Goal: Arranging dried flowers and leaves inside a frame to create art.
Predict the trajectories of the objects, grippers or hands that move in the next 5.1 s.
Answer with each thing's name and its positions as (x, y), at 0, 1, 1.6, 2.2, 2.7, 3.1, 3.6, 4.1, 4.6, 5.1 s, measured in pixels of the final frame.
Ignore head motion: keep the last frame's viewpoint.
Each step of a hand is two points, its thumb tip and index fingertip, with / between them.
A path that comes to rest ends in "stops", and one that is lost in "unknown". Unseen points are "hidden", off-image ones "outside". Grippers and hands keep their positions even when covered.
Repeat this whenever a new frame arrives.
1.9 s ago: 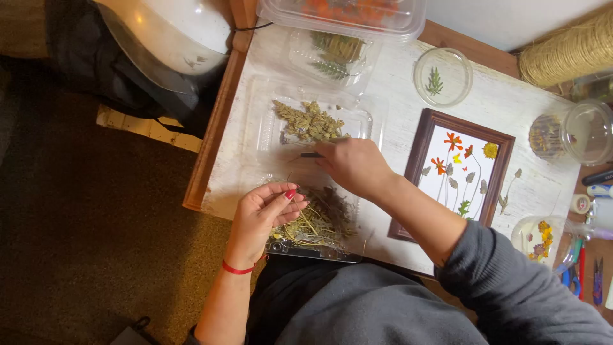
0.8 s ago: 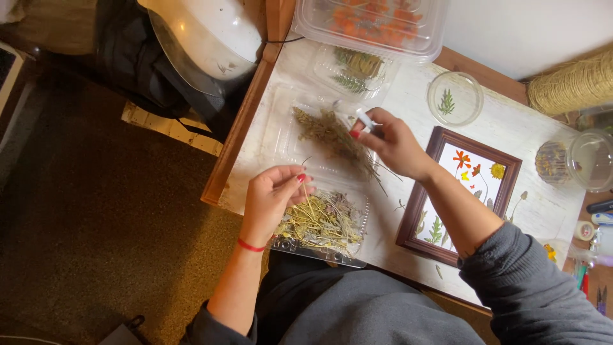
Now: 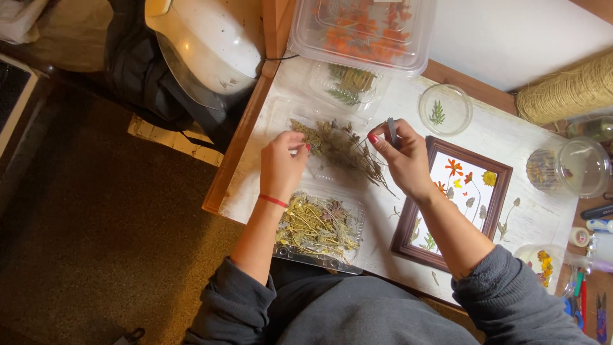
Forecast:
dark metal tweezers: (393, 133) (409, 241) (432, 267) (425, 247) (430, 242) (426, 240) (431, 247) (444, 293) (456, 307) (450, 313)
thin dried stem: hidden (362, 203) (415, 238) (416, 218) (415, 219) (421, 215) (419, 218) (427, 245) (428, 256) (429, 264)
left hand: (303, 145)/(301, 135) (364, 184)/(368, 188) (420, 222)/(419, 222) (407, 212)/(406, 204) (402, 223)/(405, 217) (400, 231)/(423, 216) (406, 226)/(414, 212) (430, 217)/(432, 204) (424, 192)/(428, 187) (443, 234)/(438, 235)
right hand: (373, 139)/(375, 137) (387, 228)/(390, 221) (418, 259)/(422, 256) (416, 245)/(417, 248) (416, 243)/(417, 247) (415, 240)/(415, 247) (418, 245)/(421, 254) (423, 283)/(427, 283) (430, 297)/(432, 299) (426, 306)/(433, 306)

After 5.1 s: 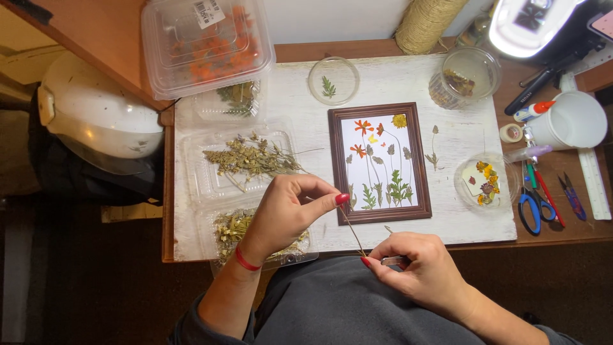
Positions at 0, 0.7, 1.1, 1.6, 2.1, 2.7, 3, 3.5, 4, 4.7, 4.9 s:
dark metal tweezers: (393, 261) (400, 257) (397, 252) (384, 207) (375, 204) (375, 199) (386, 220) (401, 235) (402, 235) (412, 219) (410, 217)
thin dried stem: (351, 228) (357, 224) (356, 222) (366, 186) (358, 185) (357, 184) (358, 193) (356, 209) (359, 209) (374, 194) (374, 190)
left hand: (341, 199)/(342, 201) (322, 190)/(323, 192) (346, 206)/(350, 197) (328, 229)/(330, 233) (331, 213)/(334, 195) (334, 212)/(342, 197) (330, 192)/(335, 183) (325, 184)/(341, 170) (336, 182)/(346, 172) (315, 191)/(317, 184) (310, 192)/(314, 174)
right hand: (370, 264)/(377, 261) (374, 266)/(379, 264) (370, 258)/(374, 257) (372, 215)/(377, 219) (364, 211)/(375, 215) (362, 208)/(370, 213) (367, 225)/(376, 232) (372, 248)/(375, 251) (374, 247)/(375, 249) (384, 230)/(388, 236) (383, 227)/(387, 233)

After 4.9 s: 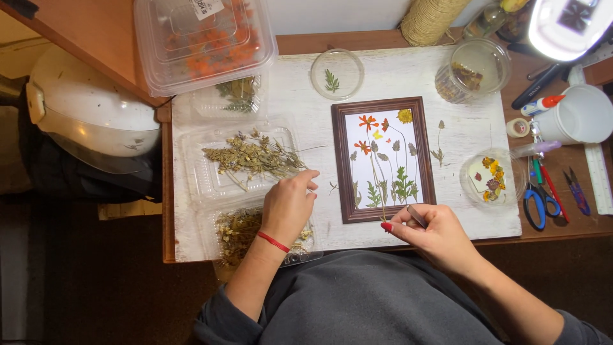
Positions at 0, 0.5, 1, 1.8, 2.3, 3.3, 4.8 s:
dark metal tweezers: (417, 217) (406, 211) (384, 198) (381, 193) (381, 193) (379, 194) (422, 148)
thin dried stem: (379, 190) (374, 189) (364, 179) (362, 176) (362, 177) (362, 177) (359, 168)
left hand: (313, 193)/(317, 173) (314, 185)/(318, 179) (353, 217)/(360, 202) (349, 217)/(359, 201) (365, 231)/(362, 202) (360, 225)/(356, 206) (366, 213)/(362, 189)
right hand: (389, 228)/(393, 233) (386, 220)/(387, 223) (374, 207)/(380, 207) (370, 202)/(376, 204) (370, 202)/(377, 203) (369, 201)/(375, 202) (415, 149)/(403, 162)

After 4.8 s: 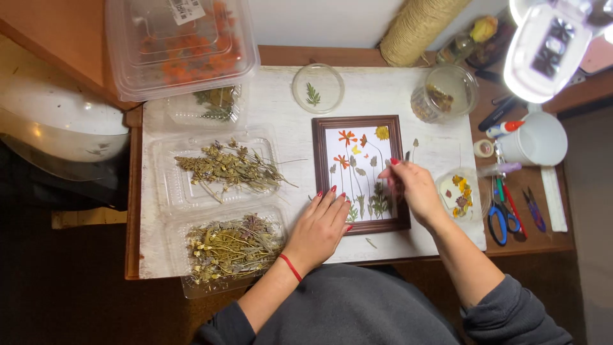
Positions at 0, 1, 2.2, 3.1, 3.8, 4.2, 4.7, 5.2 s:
dark metal tweezers: (403, 163) (359, 131) (355, 132) (354, 131) (355, 131) (394, 133) (505, 171) (459, 178)
left hand: (349, 226)/(346, 202) (355, 223)/(344, 183) stops
right hand: (397, 164)/(385, 176) (358, 143)/(356, 129) (351, 144)/(353, 137) (350, 142)/(351, 135) (351, 143)/(352, 134) (390, 143)/(393, 132) (494, 180)/(501, 169) (450, 185)/(453, 175)

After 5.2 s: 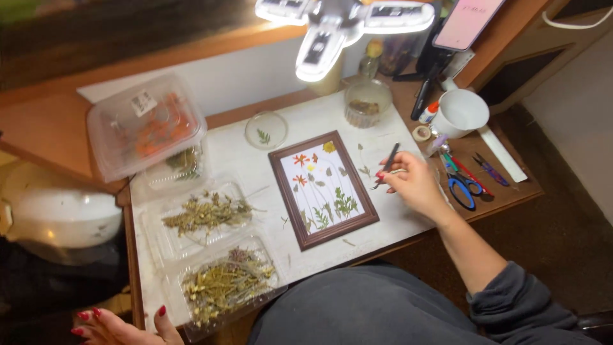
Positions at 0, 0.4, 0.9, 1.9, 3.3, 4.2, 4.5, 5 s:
dark metal tweezers: (387, 166) (339, 183) (343, 180) (322, 180) (326, 183) (327, 187) (317, 188) (322, 187)
left hand: (164, 303)/(96, 311) (165, 309)/(136, 302) (318, 260)/(315, 239) (327, 262)/(318, 233) stops
right hand: (382, 174)/(383, 165) (336, 194)/(337, 188) (339, 190)/(341, 183) (318, 188)/(322, 184) (320, 190)/(326, 190) (325, 199)/(327, 193) (317, 199)/(320, 194) (320, 198)/(322, 194)

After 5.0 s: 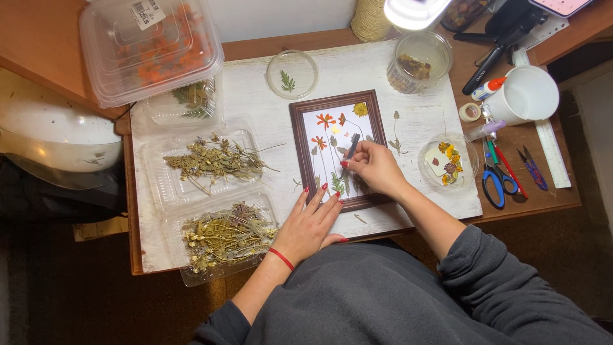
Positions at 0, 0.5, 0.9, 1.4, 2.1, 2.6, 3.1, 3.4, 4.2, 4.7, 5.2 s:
dark metal tweezers: (350, 152) (350, 154) (352, 155) (352, 154) (380, 148) (353, 115) (379, 86) (397, 99) (406, 127) (419, 124) (456, 137)
left hand: (344, 240)/(338, 202) (345, 241)/(337, 201) (346, 241)/(340, 202) (346, 241)/(339, 202) (331, 238)/(319, 201) (289, 236)/(276, 211) (274, 232)/(262, 207) (287, 228)/(276, 201) (305, 226)/(296, 199) (309, 230)/(294, 194) (313, 225)/(314, 207)
right hand: (346, 165)/(348, 160) (345, 165)/(349, 160) (347, 165)/(351, 163) (348, 166)/(352, 163) (373, 157)/(376, 151) (348, 123)/(352, 117) (369, 96)/(374, 90) (389, 106)/(394, 99) (399, 136)/(401, 130) (413, 131)/(418, 125) (448, 144)/(451, 139)

